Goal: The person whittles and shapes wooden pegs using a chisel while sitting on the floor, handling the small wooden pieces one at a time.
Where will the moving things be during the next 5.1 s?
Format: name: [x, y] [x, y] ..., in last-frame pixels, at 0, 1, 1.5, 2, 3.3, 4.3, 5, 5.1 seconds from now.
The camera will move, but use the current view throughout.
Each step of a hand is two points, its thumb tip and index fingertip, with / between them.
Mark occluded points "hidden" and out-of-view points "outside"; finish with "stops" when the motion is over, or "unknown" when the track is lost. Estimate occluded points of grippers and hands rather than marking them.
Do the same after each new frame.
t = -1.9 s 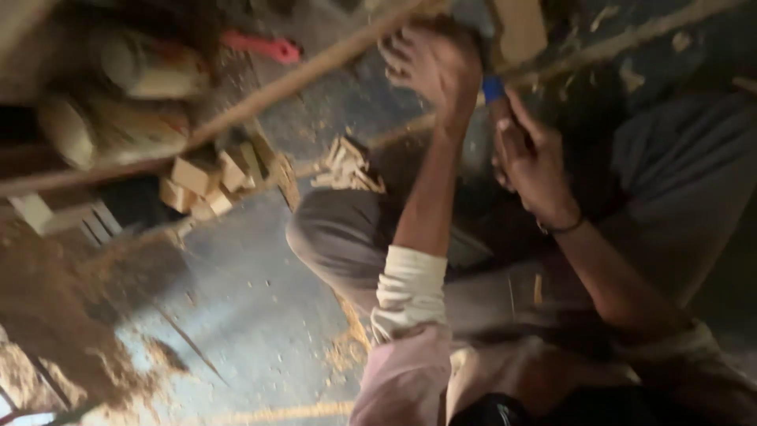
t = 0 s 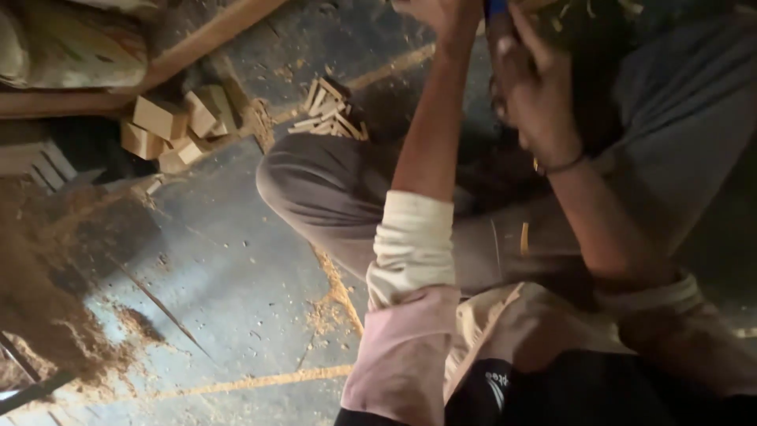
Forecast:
chisel with wooden handle and blue collar: [494, 7] [498, 60] [497, 50] [497, 38] [499, 68] [483, 39] [499, 60] [479, 46]
left hand: outside outside outside outside outside outside outside [457, 15]/[457, 5]
right hand: [504, 47]/[507, 6] [507, 95]/[511, 58] [509, 79]/[507, 47] [512, 76]/[519, 36] [508, 114]/[517, 66] [488, 82]/[496, 40] [498, 107]/[520, 60] [488, 100]/[504, 49]

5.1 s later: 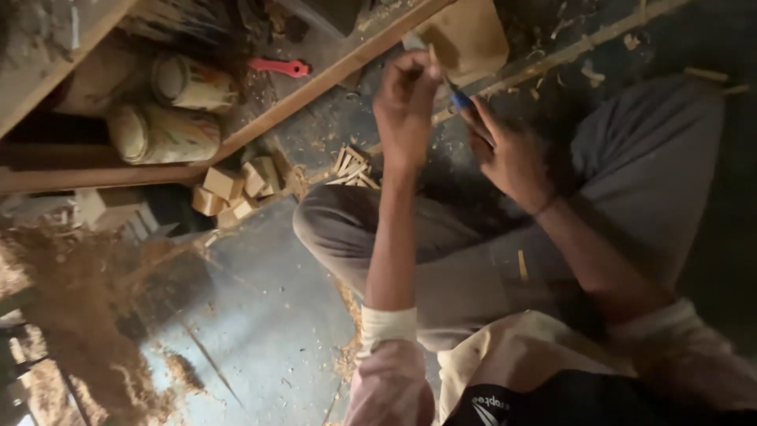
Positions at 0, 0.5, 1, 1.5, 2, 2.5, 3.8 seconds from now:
chisel with wooden handle and blue collar: [460, 101] [548, 66] [506, 101] [536, 95] [526, 101] [553, 87] hidden
pale tapered wooden peg: [433, 57] [529, 177] [628, 180] [736, 132] hidden hidden hidden
left hand: [433, 77]/[432, 71] [521, 187]/[526, 176] [618, 182]/[634, 177] [729, 127]/[745, 93] outside [475, 162]/[464, 141] outside
right hand: [474, 141]/[480, 101] [547, 107]/[566, 67] [504, 139]/[508, 107] [555, 140]/[564, 111] [560, 136]/[563, 113] [568, 115]/[548, 101] [514, 128]/[510, 145]

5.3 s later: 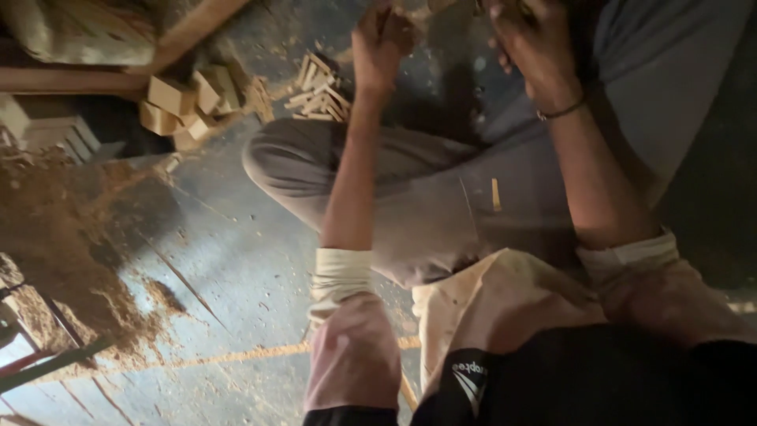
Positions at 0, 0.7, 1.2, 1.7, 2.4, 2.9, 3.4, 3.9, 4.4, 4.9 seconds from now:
left hand: [395, 18]/[401, 18] outside outside outside outside outside unknown
right hand: [497, 9]/[494, 14] outside outside outside [476, 39]/[480, 2] [473, 19]/outside outside [501, 26]/outside [496, 32]/outside [480, 38]/[482, 1]

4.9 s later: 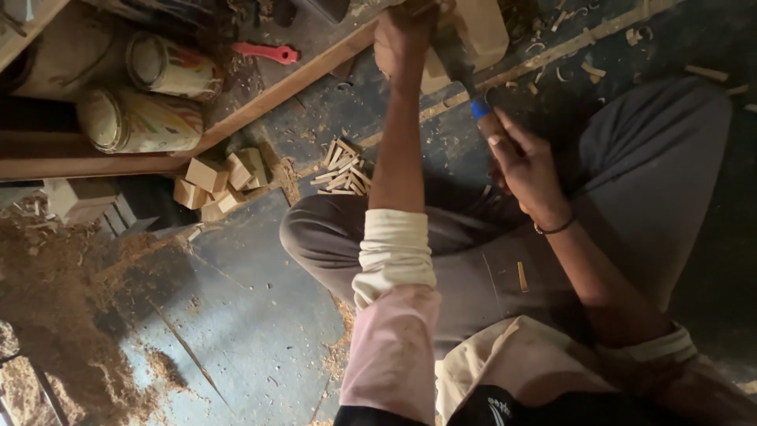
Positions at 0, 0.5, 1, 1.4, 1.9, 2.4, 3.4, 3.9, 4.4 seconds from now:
chisel with wooden handle and blue collar: [480, 108] [469, 101] [490, 68] [518, 74] [495, 76] [529, 98] hidden hidden hidden
thin wooden peg: hidden hidden hidden hidden [560, 120] outside hidden hidden hidden
left hand: [435, 8]/[414, 13] [433, 38]/[394, 45] [426, 29]/[391, 37] [446, 26]/[433, 16] [553, 127]/[560, 118] [748, 165]/outside [361, 180]/[356, 180] [461, 189]/[458, 178] [434, 147]/[429, 142]
right hand: [492, 140]/[493, 110] [480, 130]/[479, 103] [503, 104]/[508, 74] [526, 112]/[537, 78] [513, 122]/[517, 111] [531, 137]/[529, 108] [489, 137]/[486, 146] [505, 134]/[502, 154] [505, 132]/[498, 148]

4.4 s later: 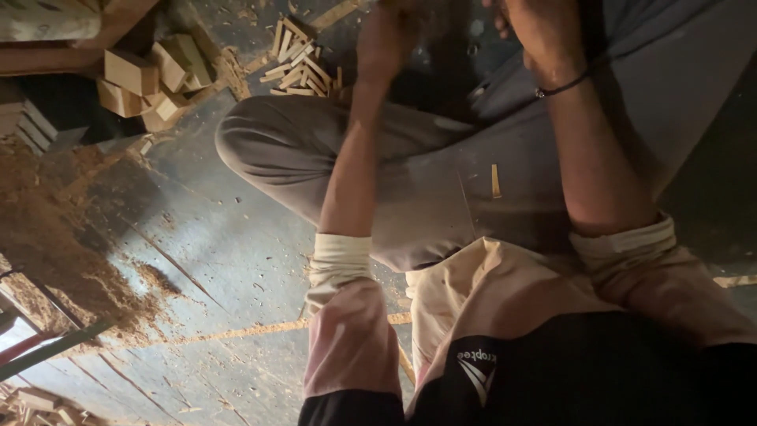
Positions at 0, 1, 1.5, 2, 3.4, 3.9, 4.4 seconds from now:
short wooden peg: hidden [430, 33] outside stops
left hand: [417, 22]/[410, 16] [435, 13]/[441, 3] [524, 134]/[502, 100] [348, 63]/[328, 62] unknown
right hand: outside/[492, 7] outside unknown

